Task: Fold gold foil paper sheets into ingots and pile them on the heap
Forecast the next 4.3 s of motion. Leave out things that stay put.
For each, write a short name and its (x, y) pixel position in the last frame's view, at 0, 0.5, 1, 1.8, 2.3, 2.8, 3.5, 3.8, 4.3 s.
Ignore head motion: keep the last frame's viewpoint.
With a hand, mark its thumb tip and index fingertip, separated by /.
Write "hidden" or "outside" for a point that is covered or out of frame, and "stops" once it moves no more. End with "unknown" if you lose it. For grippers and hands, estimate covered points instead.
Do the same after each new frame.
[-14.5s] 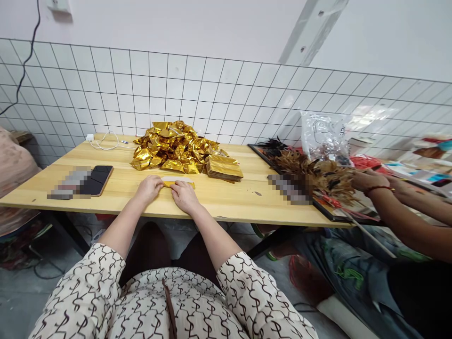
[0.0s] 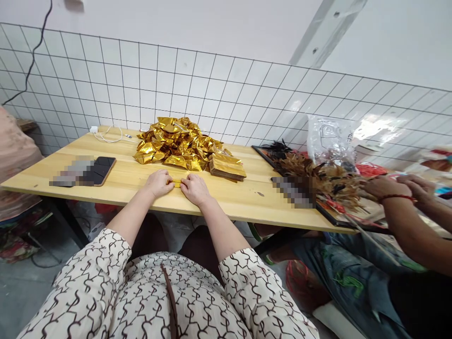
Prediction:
left hand: (172, 183)/(172, 184) (169, 187)/(166, 183) (170, 183)/(168, 184) (166, 175)/(162, 180) (165, 178)/(168, 178) (167, 180)/(173, 181) (170, 183)/(172, 185) (165, 180)/(165, 183) (166, 179)/(165, 180)
right hand: (179, 184)/(179, 184) (181, 187)/(181, 184) (181, 187)/(181, 184) (184, 177)/(185, 183) (183, 179)/(183, 179) (177, 182)/(171, 181) (180, 182)/(173, 182) (188, 183)/(179, 182) (191, 185)/(183, 185)

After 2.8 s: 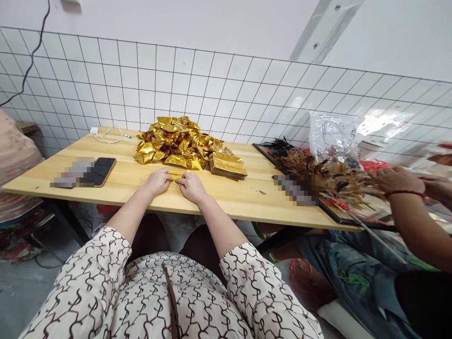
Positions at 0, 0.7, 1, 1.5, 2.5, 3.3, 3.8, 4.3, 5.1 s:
left hand: (168, 180)/(173, 181) (170, 182)/(172, 185) (165, 180)/(166, 183) (167, 179)/(165, 180) (176, 184)/(181, 175) (185, 183)/(180, 175) (179, 185)/(173, 175) (177, 183)/(173, 175) (166, 179)/(168, 183)
right hand: (177, 182)/(171, 181) (181, 182)/(173, 182) (188, 183)/(180, 182) (192, 185)/(184, 185) (170, 179)/(169, 178) (177, 182)/(176, 174) (176, 183)/(175, 175) (178, 184)/(176, 176) (189, 184)/(187, 181)

